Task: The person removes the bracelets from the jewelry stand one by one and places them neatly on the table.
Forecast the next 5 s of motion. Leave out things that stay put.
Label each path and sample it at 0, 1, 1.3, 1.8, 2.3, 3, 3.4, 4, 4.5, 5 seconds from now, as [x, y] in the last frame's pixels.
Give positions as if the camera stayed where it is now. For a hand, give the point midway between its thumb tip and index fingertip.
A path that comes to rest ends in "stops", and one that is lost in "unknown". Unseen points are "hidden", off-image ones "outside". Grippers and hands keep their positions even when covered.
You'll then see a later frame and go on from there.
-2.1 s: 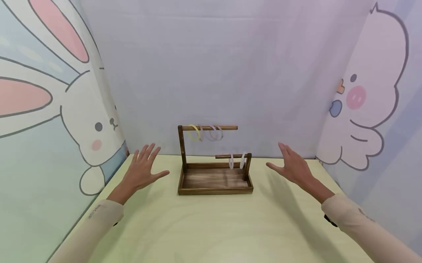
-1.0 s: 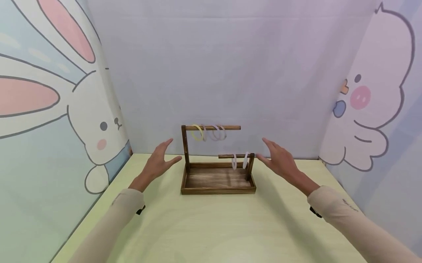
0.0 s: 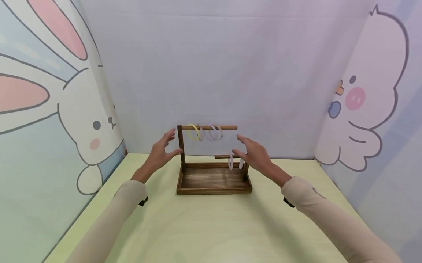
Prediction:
pale pink translucent bangle: [216, 133] [216, 133] [216, 133] [216, 133] [216, 133] [220, 133] [225, 133] [231, 132] [237, 132] [244, 131]
left hand: [177, 140] [181, 133] stops
right hand: [236, 144] [221, 138] [221, 138] [219, 137] [218, 136] [224, 135] [229, 135] [236, 134] [244, 131] [251, 131]

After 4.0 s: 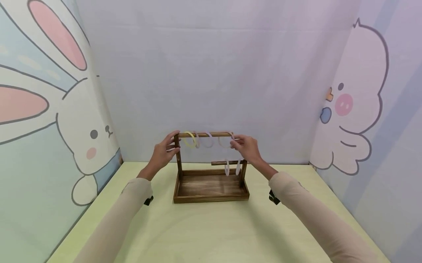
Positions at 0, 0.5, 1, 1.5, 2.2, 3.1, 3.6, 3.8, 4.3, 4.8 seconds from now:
pale pink translucent bangle: [226, 139] [232, 138] [239, 137] [241, 138] [235, 145] [218, 162] [207, 171] [204, 174] [196, 185] [190, 196]
right hand: [231, 141] [239, 137] [246, 138] [248, 138] [243, 144] [225, 161] [214, 170] [212, 172] [202, 184] [196, 195]

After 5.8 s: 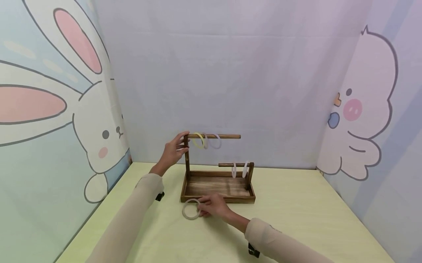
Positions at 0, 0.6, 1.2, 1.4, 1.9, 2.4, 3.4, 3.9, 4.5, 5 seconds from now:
right hand: [197, 208] [196, 209] [196, 211] [196, 211] [197, 211] [200, 211] [208, 194] [213, 183] [216, 169] [219, 164]

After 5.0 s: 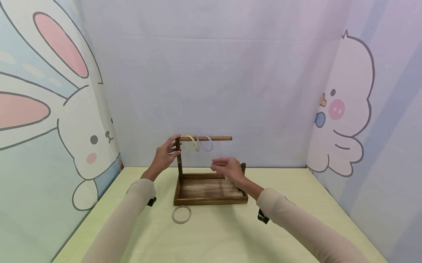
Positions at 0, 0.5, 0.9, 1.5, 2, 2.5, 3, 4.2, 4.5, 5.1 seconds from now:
lavender translucent bangle: [206, 143] [206, 143] [206, 143] [206, 143] [206, 143] [205, 143] [206, 144] [215, 144] [218, 144] [222, 144]
right hand: [211, 166] [212, 162] [214, 156] [214, 151] [210, 150] [209, 149] [210, 148] [219, 148] [222, 148] [226, 147]

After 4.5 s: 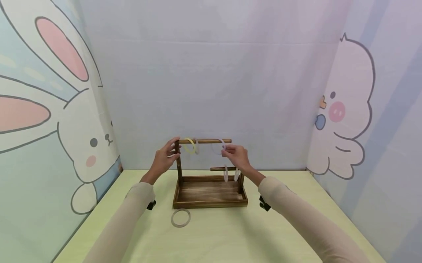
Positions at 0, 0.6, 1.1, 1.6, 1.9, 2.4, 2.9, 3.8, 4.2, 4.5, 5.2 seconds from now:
lavender translucent bangle: [218, 147] [222, 147] [225, 147] [228, 147] [230, 147] [234, 148] [234, 152] [230, 159] [226, 166] [223, 168] [216, 178]
right hand: [222, 151] [226, 150] [229, 149] [233, 148] [236, 148] [240, 150] [240, 155] [237, 161] [233, 167] [231, 171] [224, 180]

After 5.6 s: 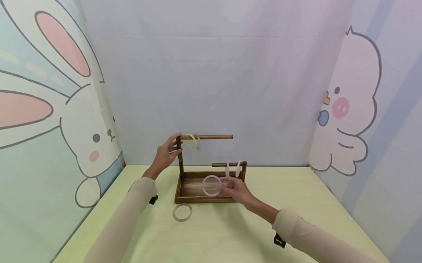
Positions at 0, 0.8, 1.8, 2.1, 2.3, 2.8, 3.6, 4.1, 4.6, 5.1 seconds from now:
lavender translucent bangle: [212, 186] [203, 203] [202, 209] [201, 211] stops
right hand: [218, 188] [209, 203] [209, 209] [209, 210] [209, 211] [209, 212] [210, 212] [210, 212] [211, 210] [209, 202]

